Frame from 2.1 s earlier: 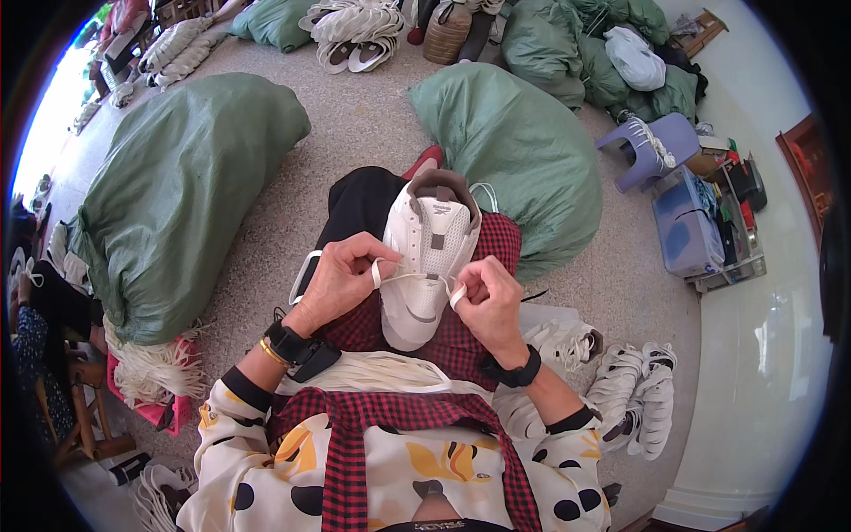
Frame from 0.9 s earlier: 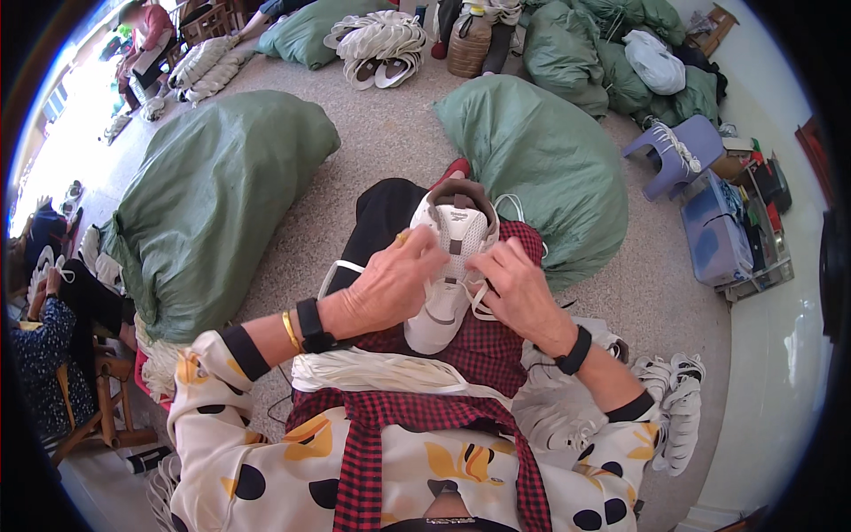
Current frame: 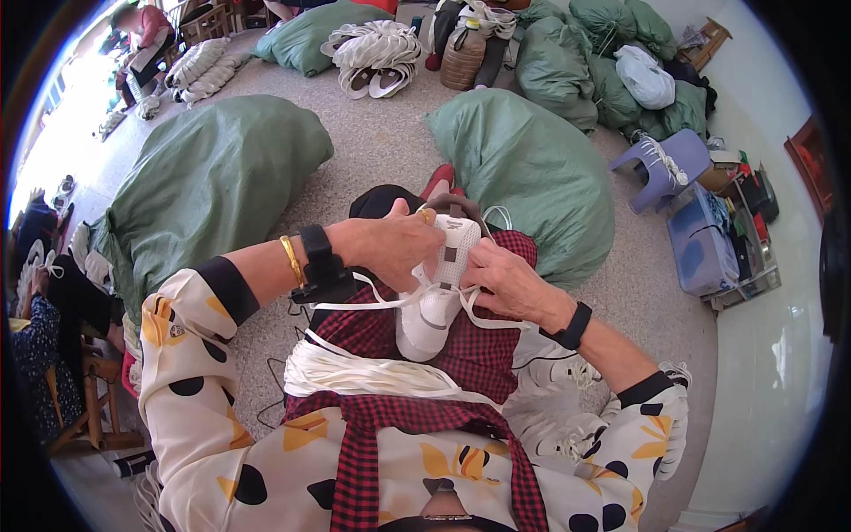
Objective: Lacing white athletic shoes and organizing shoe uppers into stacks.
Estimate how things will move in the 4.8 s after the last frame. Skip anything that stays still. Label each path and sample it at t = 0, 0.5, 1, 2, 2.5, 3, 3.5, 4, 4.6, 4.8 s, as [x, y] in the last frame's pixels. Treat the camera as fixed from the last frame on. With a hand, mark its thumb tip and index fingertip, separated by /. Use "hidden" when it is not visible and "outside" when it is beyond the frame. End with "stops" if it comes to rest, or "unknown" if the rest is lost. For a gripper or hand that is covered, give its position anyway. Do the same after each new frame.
flat white shoelace: [441, 291] [440, 291] [440, 293] [459, 287] [459, 294] [440, 202] [418, 197] [427, 190] [447, 185] [480, 193]
left hand: [403, 285]/[420, 276] [413, 290]/[413, 276] [425, 270]/[413, 265] [452, 251]/[462, 254] [455, 266]/[462, 275] outside outside outside outside [432, 108]/[457, 72]
right hand: [473, 298]/[471, 289] [474, 291]/[468, 289] [466, 282]/[473, 281] [476, 252]/[469, 250] [470, 251]/[464, 243] [464, 266]/[455, 254] [464, 305]/[465, 292] [470, 307]/[480, 306] [427, 203]/[418, 235] [476, 190]/[471, 219]

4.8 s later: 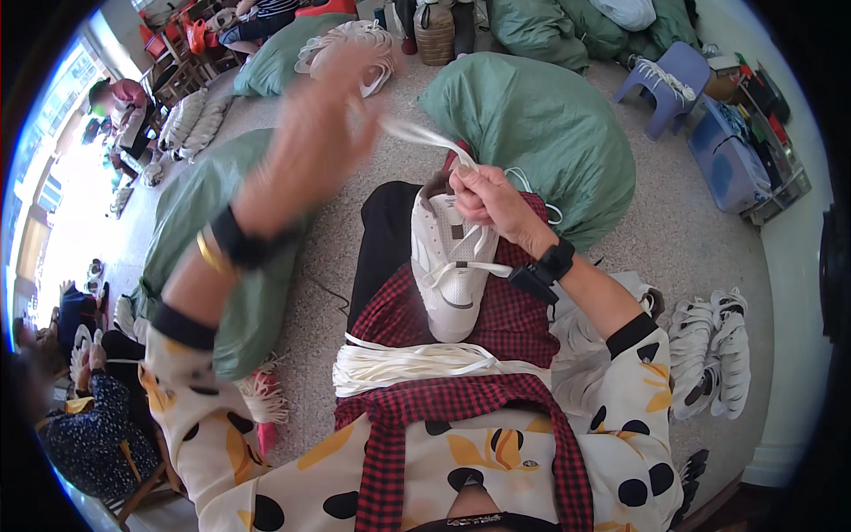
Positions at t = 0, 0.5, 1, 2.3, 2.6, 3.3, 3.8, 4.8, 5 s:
flat white shoelace: [459, 166] [452, 232] [444, 248] [446, 223] [447, 217] [472, 177] [361, 218] [434, 225] [436, 226]
left hand: [377, 103]/[384, 59] [420, 309]/[423, 305] [403, 277]/[397, 265] [429, 273]/[427, 268] [456, 286]/[420, 255] [450, 280]/[425, 264] [443, 265]/[437, 257] [472, 275]/[455, 276] [471, 279]/[457, 281]
right hand: [458, 163]/[463, 193] [433, 178]/[441, 206] [424, 184]/[427, 214] [447, 193]/[452, 208] [451, 189]/[457, 202] [457, 72]/[460, 107] [344, 145]/[364, 220] [438, 124]/[448, 214] [437, 132]/[443, 221]

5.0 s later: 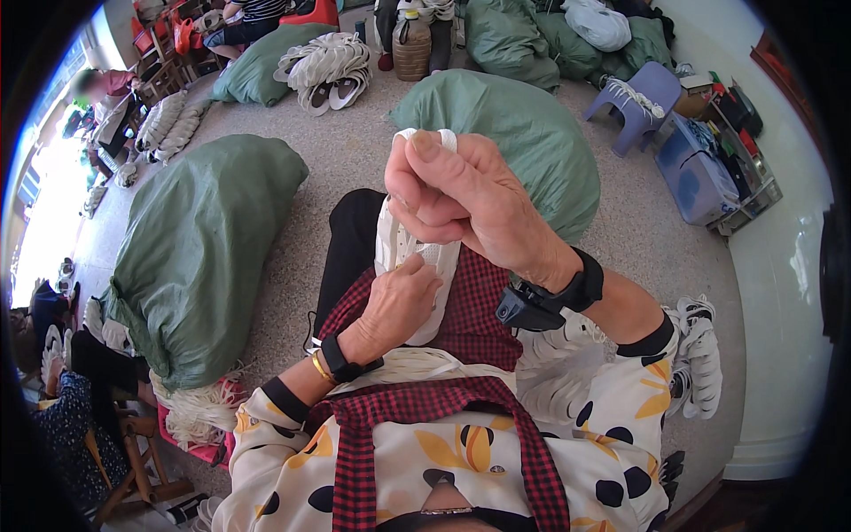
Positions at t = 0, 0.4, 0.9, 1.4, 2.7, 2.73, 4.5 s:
white athletic shoe: [418, 263] [419, 262] [416, 263] [418, 260] [418, 260] [418, 261] [434, 252]
flat white shoelace: [410, 213] [408, 221] [443, 242] [455, 247] [425, 265] [425, 265] [435, 258]
left hand: [440, 284]/[426, 286] [434, 287]/[436, 278] [411, 269]/[425, 259] [291, 215]/[320, 217] [394, 257]/[379, 266] [395, 257]/[380, 266] [85, 260]/[85, 246]
right hand: [416, 130]/[416, 210] [409, 136]/[409, 227] [506, 61]/[448, 216] [605, 151]/[582, 170] [451, 263]/[457, 253] [452, 265]/[460, 256] [729, 228]/[725, 214]

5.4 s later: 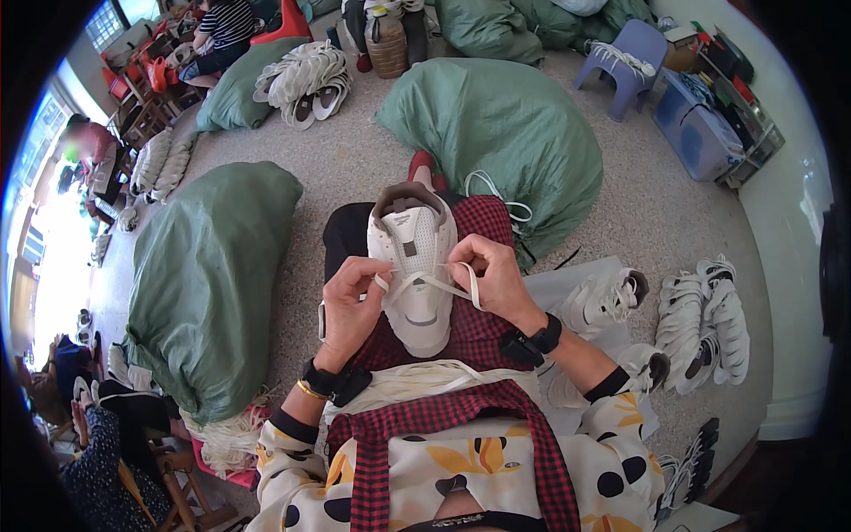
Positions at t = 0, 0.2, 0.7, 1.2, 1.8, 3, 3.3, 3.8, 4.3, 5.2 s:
flat white shoelace: [420, 278] [422, 277] [424, 275] [424, 273] [421, 275] [424, 278] [424, 278] [426, 278] [453, 284] [416, 270]
left hand: [382, 276]/[389, 266] [385, 274]/[388, 266] [384, 282]/[389, 273] [392, 262]/[389, 261] [395, 264]/[395, 265] [393, 265]/[393, 259] [404, 261]/[394, 253] [410, 222]/[418, 230] [439, 277]/[440, 275] [334, 267]/[323, 251]
right hand: [451, 268]/[454, 263] [453, 268]/[459, 260] [448, 261]/[457, 254] [445, 262]/[456, 255] [442, 260]/[449, 249] [461, 256]/[450, 259] [433, 247]/[439, 251] [438, 219]/[434, 235] [431, 256]/[418, 243] [530, 226]/[526, 206]

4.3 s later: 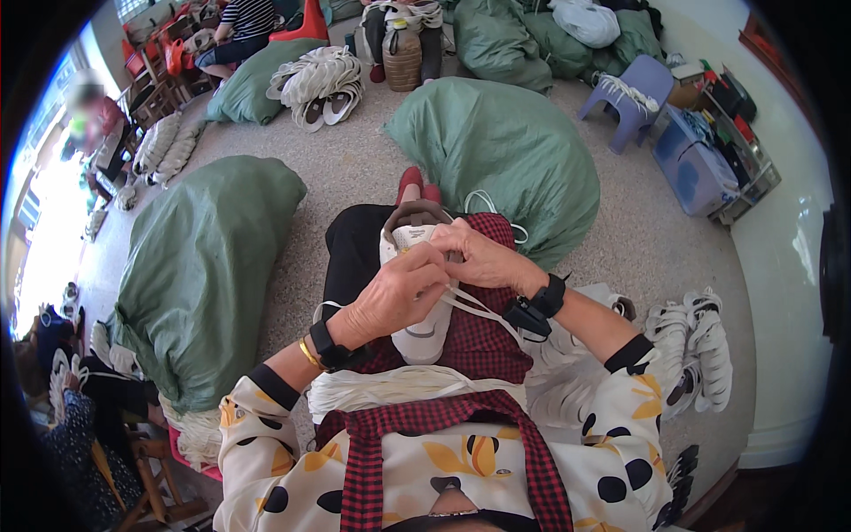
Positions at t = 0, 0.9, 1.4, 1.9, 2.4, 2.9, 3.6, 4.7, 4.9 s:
flat white shoelace: [452, 295] [416, 280] [415, 287] [416, 285] [404, 275] [418, 284] [423, 283] [422, 283] [417, 279]
left hand: [440, 287]/[441, 285] [337, 269]/[327, 252] [388, 282]/[382, 290] [386, 274]/[379, 269] [340, 252]/[328, 263] [405, 305]/[398, 288] [408, 295]/[383, 295] [402, 270]/[393, 266] [415, 256]/[403, 259]
right hand: [432, 268]/[420, 253] [527, 247]/[525, 228] [447, 308]/[444, 301] [455, 288]/[440, 271] [454, 287]/[436, 270] [444, 279]/[440, 271] [464, 264]/[468, 267] [451, 277]/[443, 268] [438, 286]/[435, 279]

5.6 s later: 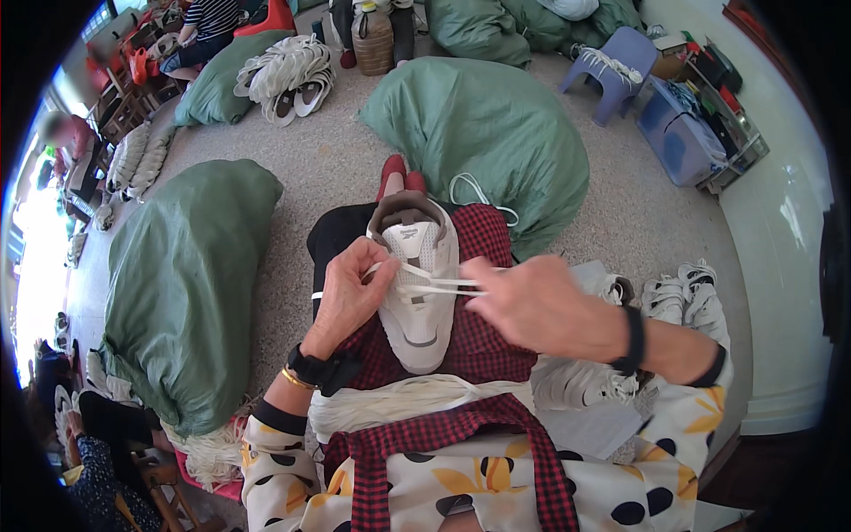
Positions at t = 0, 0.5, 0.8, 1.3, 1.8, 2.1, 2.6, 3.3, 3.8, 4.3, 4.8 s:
white athletic shoe: [415, 281] [416, 279] [413, 280] [414, 279] [400, 302] [379, 310] [412, 282] stops
flat white shoelace: [432, 282] [463, 259] [455, 260] [449, 256] [374, 301] [325, 319] [389, 311] [383, 276] [383, 277] [397, 284] [414, 287]
left hand: [395, 264]/[385, 267] [394, 259]/[385, 263] [365, 282]/[354, 288] [374, 269]/[364, 278] [403, 241]/[374, 250] [345, 214]/[321, 223] [356, 407]/[345, 396] [367, 291]/[357, 286] [432, 334]/[425, 311] [423, 326]/[420, 307] [423, 326]/[418, 298]
right hand: [479, 304]/[482, 285] [643, 190]/[642, 180] [607, 182]/[604, 173] [605, 163]/[599, 160] [373, 355]/[358, 350] [391, 257]/[345, 256] [437, 239]/[428, 235] [431, 284]/[430, 277] [434, 293]/[439, 284] [468, 286]/[467, 279] [507, 326]/[514, 320]

